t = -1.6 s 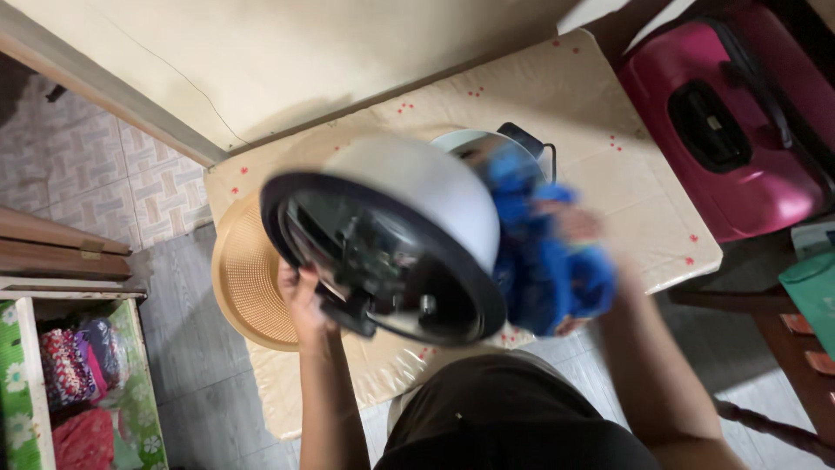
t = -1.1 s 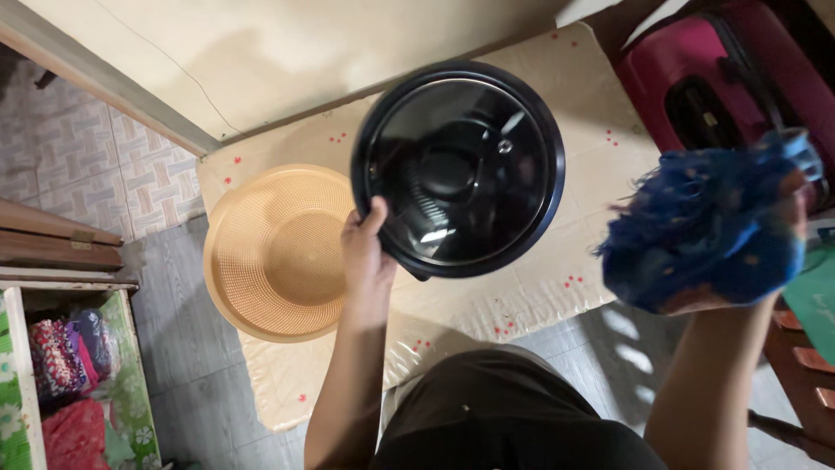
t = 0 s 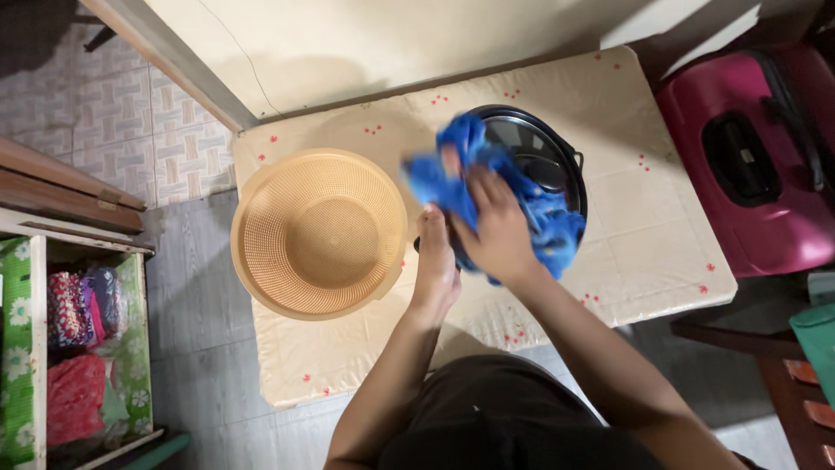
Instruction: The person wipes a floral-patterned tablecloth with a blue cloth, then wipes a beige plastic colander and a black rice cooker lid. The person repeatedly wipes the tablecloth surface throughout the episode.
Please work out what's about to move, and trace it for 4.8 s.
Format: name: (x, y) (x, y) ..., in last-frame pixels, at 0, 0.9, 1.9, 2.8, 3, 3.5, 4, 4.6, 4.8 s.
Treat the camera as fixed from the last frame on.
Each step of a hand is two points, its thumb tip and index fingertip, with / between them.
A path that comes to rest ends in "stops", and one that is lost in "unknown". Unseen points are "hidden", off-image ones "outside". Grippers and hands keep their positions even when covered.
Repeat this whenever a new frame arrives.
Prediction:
blue patterned cloth: (502, 196) (498, 134) (683, 215) (508, 252) (512, 265) (677, 241) (587, 175) (590, 209) (599, 167)
inner pot with black-rimmed glass lid: (522, 170) (515, 204) (514, 226) (514, 213) (514, 213) (514, 213) (519, 214) (498, 215) (502, 215)
white rice cooker with black handles: (522, 189) (522, 189) (522, 189) (522, 189) (522, 189) (522, 189) (552, 202) (516, 216) (516, 220)
left hand: (429, 205)/(452, 190) (464, 226)/(457, 190) (449, 221)/(437, 211) (449, 242)/(443, 222) (443, 229)/(436, 221) (448, 216)/(409, 189) (595, 255)/(582, 215) (548, 253)/(550, 230) (525, 243)/(523, 217)
right hand: (455, 212)/(468, 170) (464, 168)/(444, 126) (666, 213)/(650, 210) (472, 278)/(487, 242) (475, 295)/(474, 266) (663, 233)/(660, 222) (584, 180)/(586, 176) (586, 164)/(570, 170) (597, 157)/(575, 164)

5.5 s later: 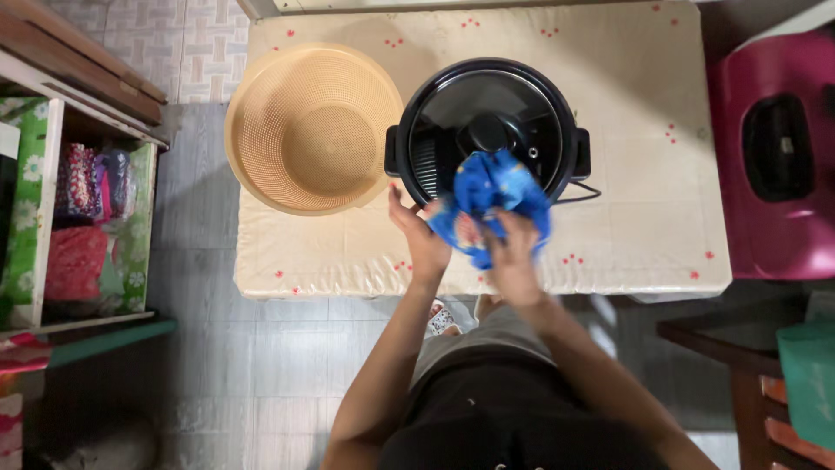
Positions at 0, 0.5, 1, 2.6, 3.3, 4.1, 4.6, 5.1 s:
blue patterned cloth: (493, 202) (513, 243) (499, 258) (556, 133) (535, 132) (496, 59) (592, 54) (677, 41)
inner pot with black-rimmed glass lid: (487, 137) (489, 144) (487, 144) (514, 112) (507, 114) (500, 113) (502, 117) (506, 122)
white rice cooker with black handles: (487, 149) (490, 154) (489, 154) (521, 119) (516, 119) (509, 118) (511, 122) (515, 127)
left hand: (448, 207)/(392, 188) (457, 213)/(456, 215) (468, 238)/(423, 219) (621, 100)/(619, 85) (599, 90)/(593, 78) stops
right hand: (491, 246)/(478, 220) (492, 254)/(499, 236) (498, 261)/(503, 247) (548, 160)/(547, 151) (537, 164)/(526, 146) (505, 83)/(491, 74) (574, 81)/(575, 69) (649, 66)/(657, 52)

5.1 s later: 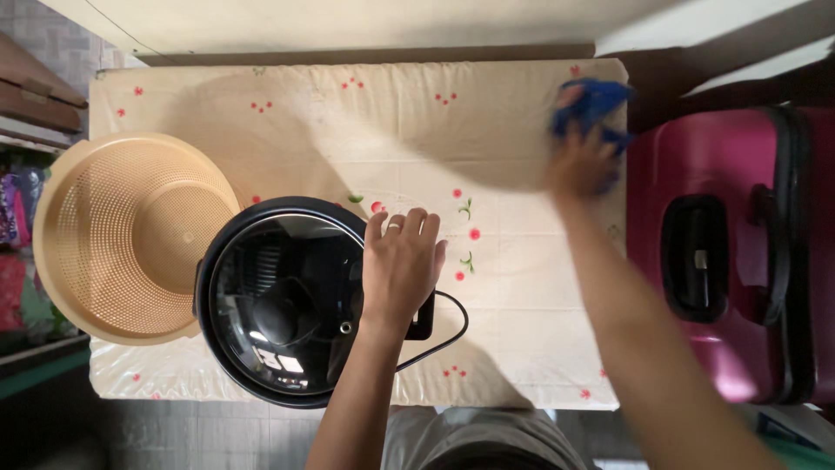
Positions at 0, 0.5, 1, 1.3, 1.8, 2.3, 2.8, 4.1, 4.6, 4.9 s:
blue patterned cloth: (590, 120) (522, 155) (477, 279) (573, 160) (511, 272) (481, 322) (578, 134) (512, 289) (450, 339) (446, 344)
inner pot with black-rimmed glass lid: (300, 302) (309, 297) (315, 301) (320, 310) (302, 318) (306, 315) (298, 290) (118, 467) (254, 342) (314, 305)
white rice cooker with black handles: (313, 305) (328, 298) (335, 304) (342, 311) (319, 321) (324, 320) (313, 288) outside (238, 360) (304, 320)
left hand: (441, 242)/(428, 227) (441, 244)/(430, 230) (439, 242)/(431, 229) (445, 244)/(435, 225) (444, 246)/(434, 232) (444, 244)/(433, 230) (442, 242)/(431, 227) (324, 296)/(305, 258) (224, 316)/(246, 289) (280, 282)/(298, 258)
right hand: (558, 146)/(567, 129) (530, 167)/(535, 163) (494, 301)/(478, 295) (547, 193)/(558, 168) (517, 290)/(511, 287) (481, 350)/(479, 338) (540, 146)/(556, 129) (484, 320)/(493, 293) (412, 356)/(429, 332) (421, 356)/(438, 332)

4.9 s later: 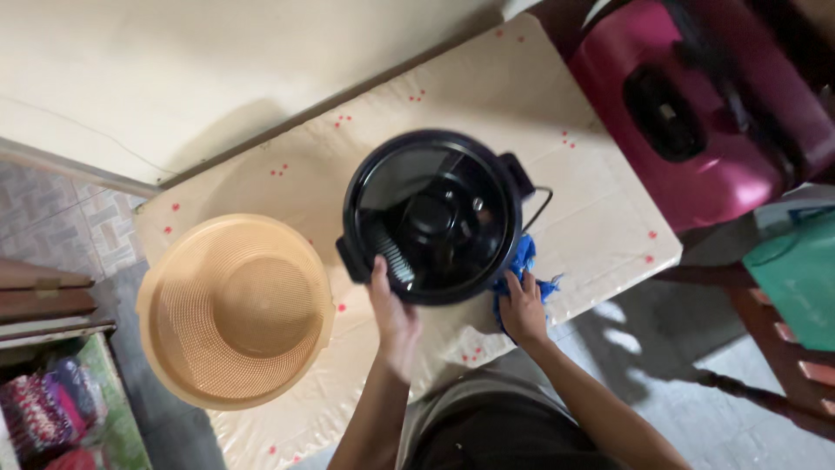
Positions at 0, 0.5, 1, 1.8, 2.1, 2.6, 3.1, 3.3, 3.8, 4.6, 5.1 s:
blue patterned cloth: (519, 277) (514, 261) (518, 245) (397, 295) (384, 308) stops
beige plastic colander: (235, 311) (235, 311) (235, 311) (248, 304) (266, 285) (334, 217) (568, 29) (551, 21) (536, 34) (489, 93) (489, 93)
inner pot with black-rimmed glass lid: (432, 217) (527, 46) (545, 18) (512, 76) stops
white rice cooker with black handles: (434, 222) (525, 70) (538, 53) (496, 120) stops
left hand: (377, 261)/(377, 245) (457, 102)/(440, 106) (466, 87)/(457, 91) (238, 351)/(162, 376) (228, 375)/(204, 351) (285, 334)/(248, 286) (434, 262)/(420, 235) (451, 250)/(437, 228) (476, 245)/(464, 225) (368, 356)/(360, 336) (315, 422)/(308, 397)
right hand: (505, 295)/(508, 268) (516, 300)/(510, 268) (528, 277)/(519, 252) (398, 328)/(384, 307) (375, 343)/(369, 299) (423, 291)/(412, 285) (630, 97)/(606, 86) (606, 88)/(592, 75) (578, 115)/(576, 106) (450, 247)/(458, 225) (454, 234)/(473, 217)

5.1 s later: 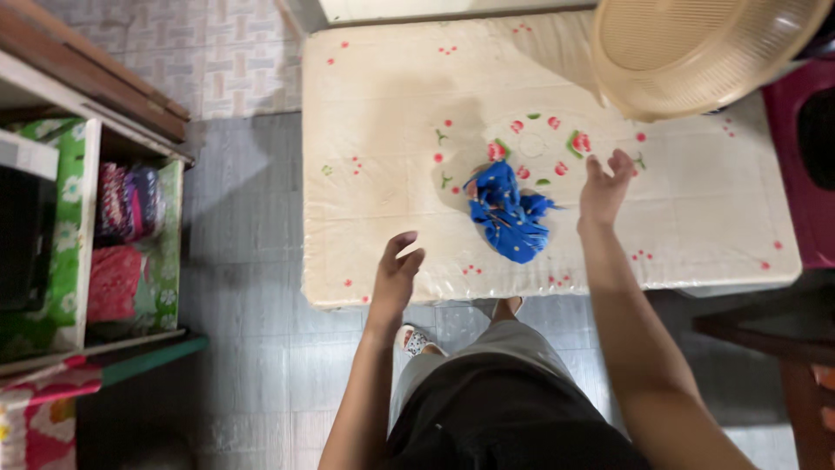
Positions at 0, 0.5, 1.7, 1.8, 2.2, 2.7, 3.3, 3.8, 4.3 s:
blue patterned cloth: (508, 213) (508, 213) (508, 213) (508, 213) (508, 213) (508, 213) (504, 195) (379, 256) (616, 208)
beige plastic colander: (698, 46) (698, 46) (737, 18) (734, 18) (725, 26) (720, 24) (720, 24) hidden hidden
left hand: (420, 255)/(414, 237) (547, 180)/(539, 163) (686, 61)/(663, 53) (678, 66)/(658, 59) (662, 82)/(644, 70) (621, 107)/(602, 91) (423, 212)/(415, 203) (344, 286)/(340, 275) (375, 256)/(371, 245)
right hand: (591, 161)/(614, 153) (686, 131)/(701, 130) (771, 97)/(761, 97) (757, 105)/(758, 96) (750, 109)/(740, 107) (714, 137)/(718, 133) (475, 236)/(484, 198) (371, 278)/(369, 270) (595, 213)/(611, 199)

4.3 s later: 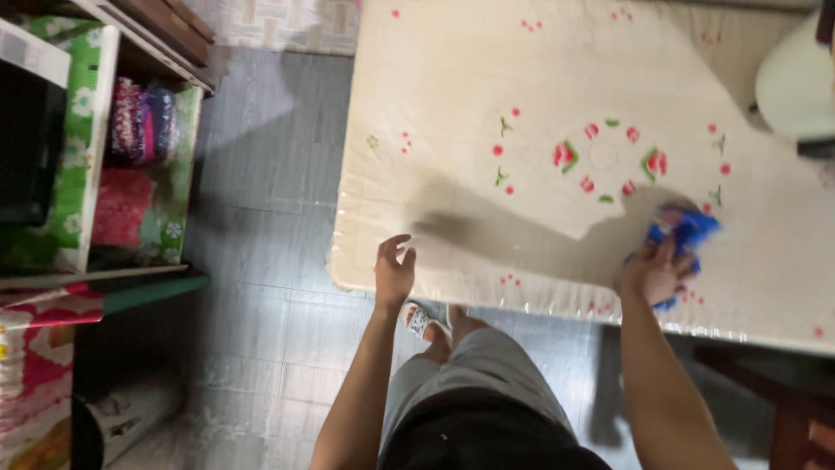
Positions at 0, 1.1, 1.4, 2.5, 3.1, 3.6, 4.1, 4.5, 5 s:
blue patterned cloth: (676, 245) (384, 180) (373, 208) (407, 91) (439, 212) (422, 23) (526, 28) (539, 39) outside
left hand: (411, 250)/(407, 236) (255, 226)/(254, 210) (222, 215)/(224, 198) (334, 97)/(341, 84) (387, 42)/(404, 18) (420, 7)/outside (420, 13)/outside (421, 8)/outside (421, 5)/outside
right hand: (649, 244)/(671, 233) (379, 194)/(387, 162) (372, 221)/(380, 197) (392, 112)/(411, 89) (432, 203)/(456, 218) (393, 48)/(406, 25) (497, 45)/(524, 41) (518, 59)/(529, 54) (527, 22)/outside

